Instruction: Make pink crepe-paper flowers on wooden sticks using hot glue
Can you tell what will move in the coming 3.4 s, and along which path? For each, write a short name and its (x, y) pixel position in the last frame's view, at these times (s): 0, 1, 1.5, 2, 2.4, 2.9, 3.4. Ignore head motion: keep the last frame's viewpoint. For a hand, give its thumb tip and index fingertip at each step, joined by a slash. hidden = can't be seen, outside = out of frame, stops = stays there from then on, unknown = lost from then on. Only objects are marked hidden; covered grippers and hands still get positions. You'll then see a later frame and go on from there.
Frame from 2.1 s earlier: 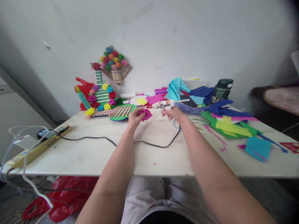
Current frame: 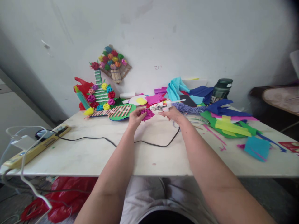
pink crepe-paper flower: (148, 114) (141, 111) (143, 112) (145, 112) (149, 114) (151, 117) (153, 118)
white hot glue gun: (161, 108) (158, 115) (156, 118) (159, 120) stops
left hand: (148, 113)/(146, 109) (141, 109)/(138, 106) (143, 110)/(139, 105) (144, 111)/(140, 105) (147, 113)/(144, 106) (148, 115)/(148, 108) (152, 121)/(151, 110)
right hand: (159, 114)/(163, 113) (158, 120)/(158, 115) (157, 121)/(156, 116) (156, 113)/(154, 115) (155, 109)/(154, 114) (155, 111)/(157, 115) (155, 112)/(157, 116)

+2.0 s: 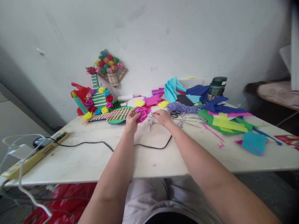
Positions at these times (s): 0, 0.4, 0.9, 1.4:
pink crepe-paper flower: (143, 114) (147, 116) (149, 118) (151, 120)
left hand: (142, 113)/(137, 107) (145, 115)/(142, 108) (146, 116)/(146, 110) (150, 122)/(148, 112)

